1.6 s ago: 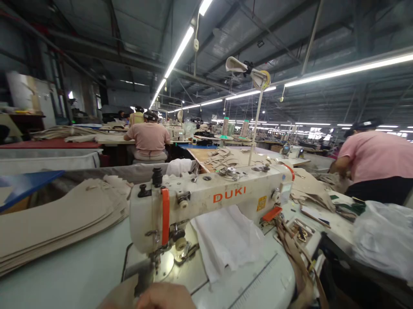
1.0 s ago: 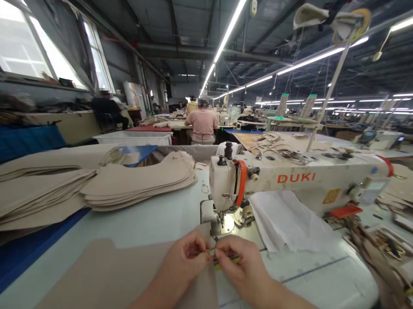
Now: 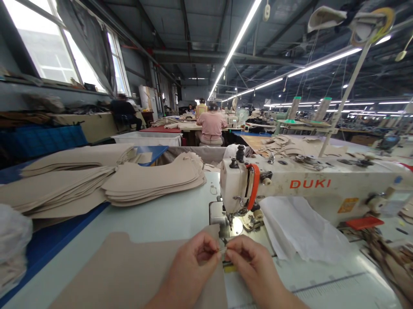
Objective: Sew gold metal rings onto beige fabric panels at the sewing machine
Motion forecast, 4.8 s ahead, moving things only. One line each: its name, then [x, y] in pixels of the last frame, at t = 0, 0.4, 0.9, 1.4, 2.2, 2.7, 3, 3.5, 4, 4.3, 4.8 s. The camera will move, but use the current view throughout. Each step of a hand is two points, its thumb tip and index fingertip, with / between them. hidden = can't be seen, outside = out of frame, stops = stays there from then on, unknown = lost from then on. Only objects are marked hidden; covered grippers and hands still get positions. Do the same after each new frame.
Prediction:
beige fabric panel: [142, 275] [142, 275] [142, 275] [142, 275] [144, 283] [145, 287] [146, 282] [150, 274] [153, 268] [156, 266] [157, 265]
gold ring with beige fabric loop: [223, 250] [224, 250] [222, 251] [221, 257] [220, 244] [220, 241] [222, 242] hidden hidden hidden hidden
left hand: [218, 256]/[215, 256] [223, 254]/[220, 246] [220, 255]/[218, 250] [210, 259]/[216, 251] [209, 250]/[217, 249] [213, 244]/[217, 256] [212, 244]/[216, 254] [213, 244]/[218, 252] [213, 245]/[218, 253] [217, 241]/[221, 249] [220, 240]/[222, 248]
right hand: [228, 252]/[228, 257] [227, 251]/[229, 263] [229, 257]/[231, 267] [231, 262]/[228, 266] [220, 247]/[221, 250] unknown

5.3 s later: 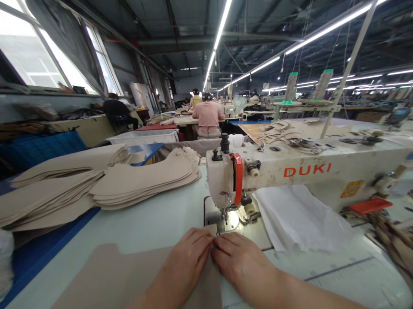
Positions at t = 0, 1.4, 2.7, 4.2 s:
beige fabric panel: [139, 277] [168, 245] [161, 252] [138, 282]
left hand: [208, 244]/[216, 245] [224, 220]/[229, 225] [221, 231]/[230, 228] [210, 256]/[221, 246]
right hand: [215, 265]/[212, 259] [229, 240]/[227, 236] [227, 252]/[228, 247] [220, 282]/[217, 276]

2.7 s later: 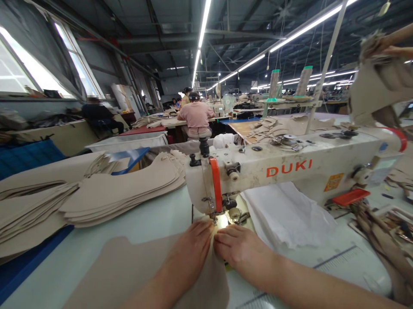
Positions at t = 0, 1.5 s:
beige fabric panel: [142, 270] [116, 308]
left hand: [210, 238]/[219, 233] [198, 267]/[210, 255]
right hand: [217, 260]/[218, 255] [209, 295]/[206, 288]

